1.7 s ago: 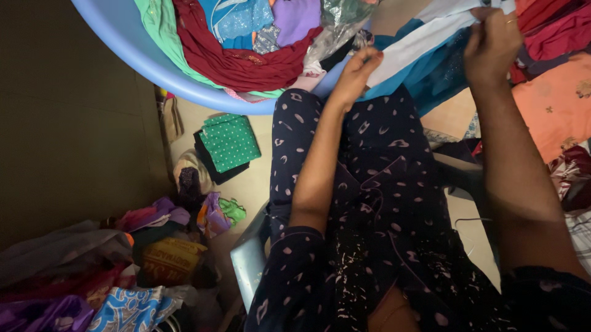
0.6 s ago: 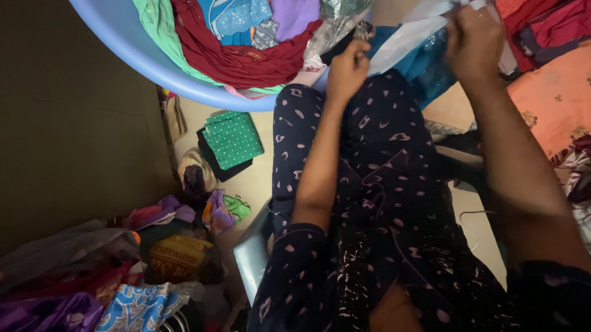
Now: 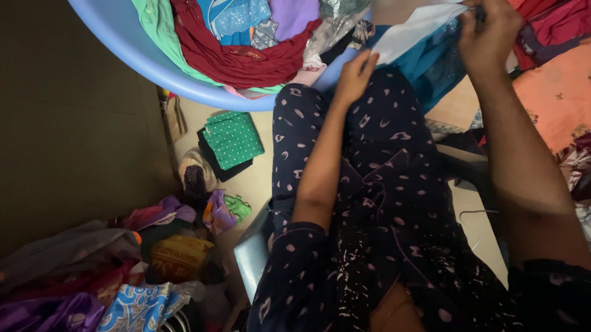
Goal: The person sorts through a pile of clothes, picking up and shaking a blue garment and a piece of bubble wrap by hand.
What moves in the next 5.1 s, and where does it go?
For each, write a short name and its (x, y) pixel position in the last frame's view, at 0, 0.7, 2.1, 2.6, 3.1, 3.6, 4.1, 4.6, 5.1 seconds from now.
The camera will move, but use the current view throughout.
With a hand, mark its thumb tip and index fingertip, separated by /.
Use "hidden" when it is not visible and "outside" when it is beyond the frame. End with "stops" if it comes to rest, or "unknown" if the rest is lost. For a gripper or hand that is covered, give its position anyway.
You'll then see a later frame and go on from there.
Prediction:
blue and white sequined garment: (425, 51) (427, 50) (395, 69) (445, 44) (421, 49) (402, 61) (403, 62) (455, 32) (453, 37)
left hand: (376, 57)/(375, 59) (382, 62)/(377, 49) (394, 51)/(389, 57) (382, 59)/(369, 66) (362, 37)/(363, 38) (395, 51)/(397, 49) (403, 51)/(399, 45) (393, 63)/(385, 64) (402, 53)/(397, 52)
right hand: (473, 21)/(472, 13) (478, 19)/(481, 11) (399, 75)/(397, 60) outside (451, 22)/(455, 15) (401, 62)/(407, 41) (407, 54)/(406, 44) outside outside

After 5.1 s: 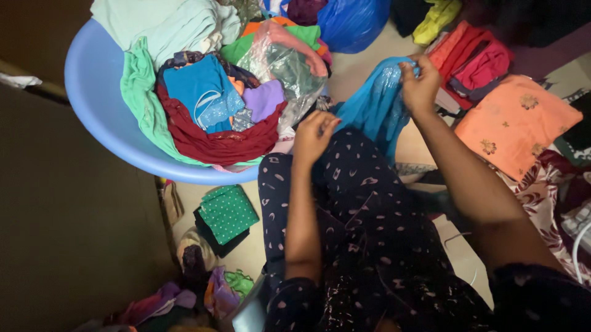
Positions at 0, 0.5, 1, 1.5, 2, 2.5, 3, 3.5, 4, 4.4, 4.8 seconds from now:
blue and white sequined garment: (379, 101) (366, 104) (369, 104) (376, 94) (366, 103) (356, 111) (354, 112) (351, 111) (349, 114) (345, 128) (342, 128)
left hand: (340, 119)/(337, 119) (412, 245)/(414, 250) (397, 242)/(405, 246) (480, 233)/(504, 238) (405, 189)/(423, 187) (305, 184)/(316, 179) (326, 116)/(325, 100) (346, 122)/(330, 115) (300, 112)/(303, 111) (335, 101)/(334, 102) (336, 109)/(336, 116)
right hand: (404, 63)/(405, 61) (392, 68)/(392, 65) (394, 66)/(396, 63) (397, 73)/(400, 67) (386, 76)/(389, 71) (377, 76)/(378, 72) (369, 81)/(367, 75) (366, 92)/(364, 87) (372, 87)/(371, 82) (344, 119)/(343, 112) (342, 120)/(340, 110)

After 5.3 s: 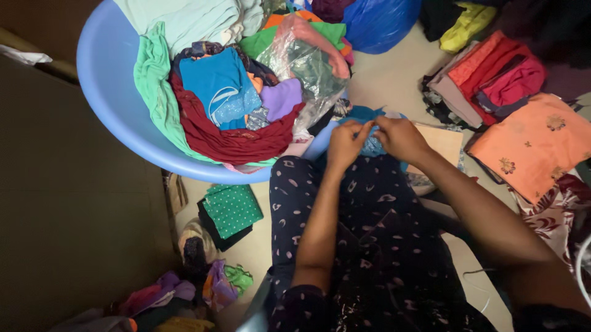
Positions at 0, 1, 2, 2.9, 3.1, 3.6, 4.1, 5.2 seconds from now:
blue and white sequined garment: (371, 140) (377, 120) (369, 132) (367, 128) (364, 139) (364, 142) (364, 139) (366, 127)
left hand: (371, 125)/(368, 128) (318, 113)/(323, 116) (366, 122)/(364, 118) (333, 112)/(335, 117) (351, 117)/(354, 116) (350, 116)/(354, 119) (357, 117)/(358, 116) (342, 112)/(349, 119)
right hand: (375, 135)/(375, 124) (410, 96)/(417, 92) (372, 128)/(373, 119) (379, 118)/(377, 112) (361, 135)/(362, 124) (354, 149)/(355, 124) (364, 143)/(361, 135) (373, 134)/(372, 122)

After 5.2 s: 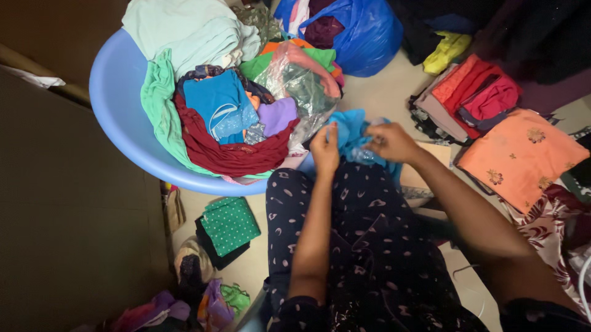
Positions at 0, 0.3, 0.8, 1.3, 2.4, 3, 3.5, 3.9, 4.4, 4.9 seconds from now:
blue and white sequined garment: (358, 140) (365, 149) (367, 149) (368, 134) (358, 147) (358, 151) (389, 131) (360, 146) (358, 151) (368, 135)
left hand: (335, 127)/(342, 133) (359, 135)/(359, 141) (365, 138)/(364, 135) (358, 139)/(349, 134) (348, 138)/(351, 135) (350, 139)/(352, 137) (327, 139)/(323, 150) (323, 130)/(326, 133) (352, 140)/(355, 139) (339, 135)/(337, 146)
right hand: (365, 146)/(364, 136) (366, 148)/(363, 132) (371, 144)/(365, 134) (384, 121)/(380, 112) (356, 147)/(355, 135) (359, 144)/(364, 138) (443, 83)/(444, 91) (370, 135)/(368, 132) (360, 150)/(355, 125) (386, 112)/(394, 109)

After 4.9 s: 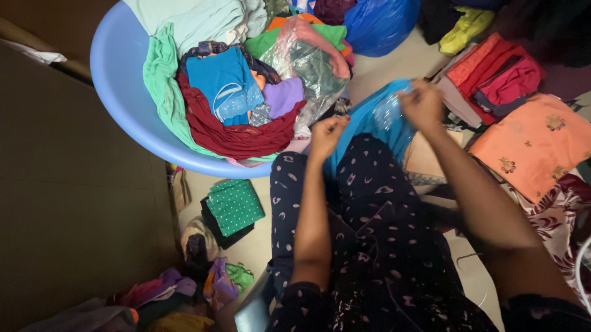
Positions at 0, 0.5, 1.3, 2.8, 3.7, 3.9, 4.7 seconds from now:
blue and white sequined garment: (379, 118) (386, 117) (371, 143) (367, 143) (378, 124) (366, 139) (379, 125)
left hand: (348, 118)/(345, 129) (325, 112)/(329, 121) (365, 125)/(365, 125) (360, 126)/(359, 132) (329, 114)/(331, 113) (352, 121)/(353, 119) (366, 131)/(361, 126)
right hand: (399, 94)/(407, 91) (433, 76)/(441, 83) (366, 143)/(366, 122) (356, 143)/(361, 123) (399, 105)/(404, 98) (361, 135)/(362, 128) (384, 102)/(401, 103)

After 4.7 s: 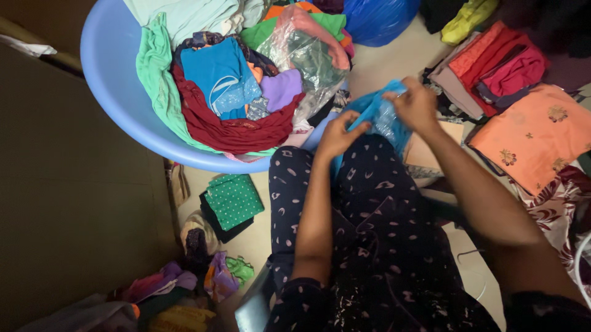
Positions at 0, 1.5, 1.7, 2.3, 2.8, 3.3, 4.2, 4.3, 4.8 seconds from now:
blue and white sequined garment: (380, 118) (364, 133) (365, 133) (368, 127) (372, 129) (378, 116) (420, 95) (411, 99) (370, 127)
left hand: (368, 125)/(363, 120) (345, 106)/(366, 102) (358, 111)/(371, 103) (367, 122)/(362, 103) (366, 127)/(358, 100) (366, 127)/(359, 102) (349, 120)/(347, 123) (337, 113)/(338, 115) (365, 111)/(366, 110)
right hand: (386, 95)/(403, 95) (359, 143)/(356, 114) (362, 137)/(366, 119) (369, 117)/(373, 111) (372, 142)/(363, 110) (380, 107)/(389, 100) (477, 50)/(487, 48) (465, 55)/(475, 51) (369, 126)/(371, 106)

